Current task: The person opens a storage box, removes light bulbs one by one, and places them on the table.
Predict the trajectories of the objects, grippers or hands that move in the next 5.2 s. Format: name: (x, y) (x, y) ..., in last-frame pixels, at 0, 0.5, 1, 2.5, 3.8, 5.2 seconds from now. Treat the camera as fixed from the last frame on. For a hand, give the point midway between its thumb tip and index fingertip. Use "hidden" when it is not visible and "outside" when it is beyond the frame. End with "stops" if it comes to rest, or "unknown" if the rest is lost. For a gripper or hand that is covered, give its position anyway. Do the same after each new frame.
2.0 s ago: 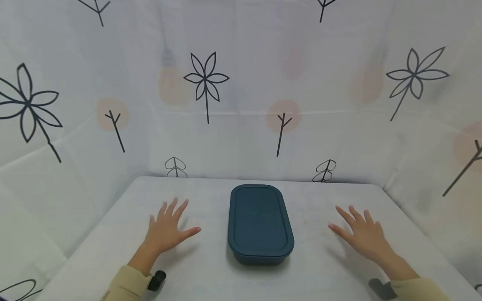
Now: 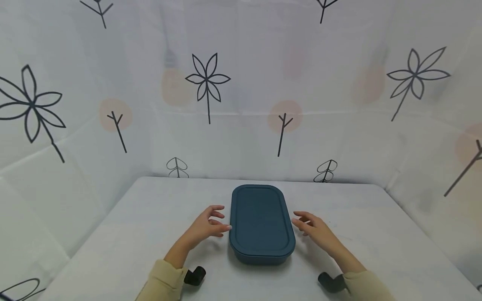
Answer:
dark blue box lid: (261, 220) (261, 220) (261, 220) (249, 205) (203, 199) (178, 220)
left hand: (234, 218) (240, 222) (240, 222) (227, 207) (178, 201) (155, 218)
right hand: (300, 218) (295, 220) (295, 220) (287, 210) (240, 206) (208, 230)

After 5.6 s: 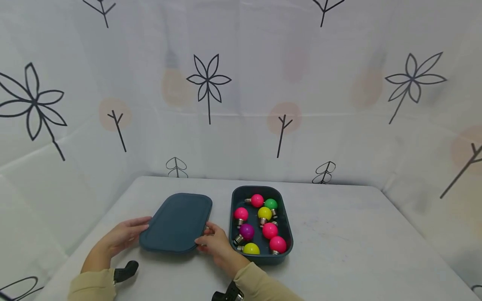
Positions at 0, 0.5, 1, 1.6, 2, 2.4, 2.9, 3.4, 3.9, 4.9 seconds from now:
left hand: (156, 224) (156, 233) (158, 222) (180, 208) (196, 208) (213, 212) (234, 223) (239, 225) stops
right hand: (207, 233) (207, 238) (207, 235) (211, 214) (226, 203) (243, 199) (252, 195) (253, 202) (250, 210) (247, 218)

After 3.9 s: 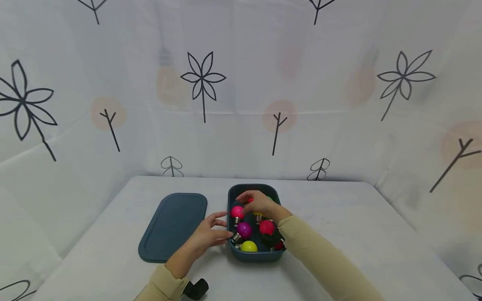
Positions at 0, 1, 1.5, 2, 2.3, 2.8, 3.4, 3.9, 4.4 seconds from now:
pink light bulb: (237, 214) (237, 216) (238, 213) (247, 206) (255, 200) (274, 197) (290, 195) (298, 195) (298, 198)
right hand: (246, 208) (243, 216) (245, 213) (254, 206) (262, 201) (281, 197) (298, 194) (306, 194) (307, 198)

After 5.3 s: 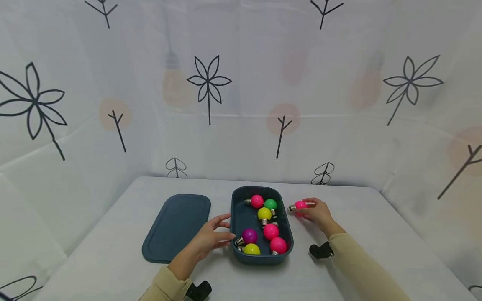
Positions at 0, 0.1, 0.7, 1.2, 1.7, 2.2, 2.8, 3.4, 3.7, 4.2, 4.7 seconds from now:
pink light bulb: (256, 201) (256, 201) (256, 201) (256, 201) (256, 201) (256, 201) (256, 201) (256, 201) (256, 201) (251, 202) (243, 207)
right hand: (309, 207) (309, 207) (311, 205) (311, 199) (303, 192) (291, 190) (277, 187) (266, 191) (263, 195) (261, 200) (252, 206)

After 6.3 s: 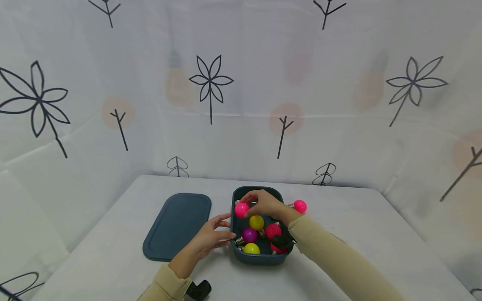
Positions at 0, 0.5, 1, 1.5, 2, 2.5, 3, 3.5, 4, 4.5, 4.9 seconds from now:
pink light bulb: (242, 210) (249, 206) (258, 207) (271, 207) (281, 209) (293, 209) (304, 211) (311, 212) (311, 215) stops
right hand: (249, 210) (258, 207) (268, 207) (280, 209) (290, 209) (303, 210) (315, 211) (322, 213) (322, 216) stops

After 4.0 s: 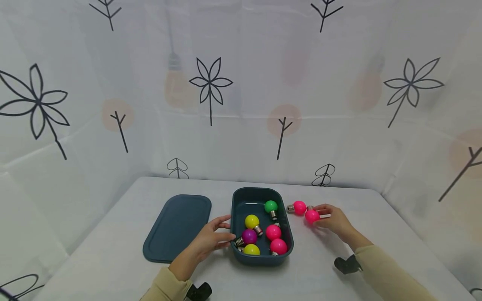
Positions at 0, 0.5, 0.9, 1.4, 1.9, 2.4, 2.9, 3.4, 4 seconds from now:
right hand: (322, 217) (321, 219) (322, 218) (324, 213) (318, 205) (310, 201) (299, 197) (287, 196) (271, 199)

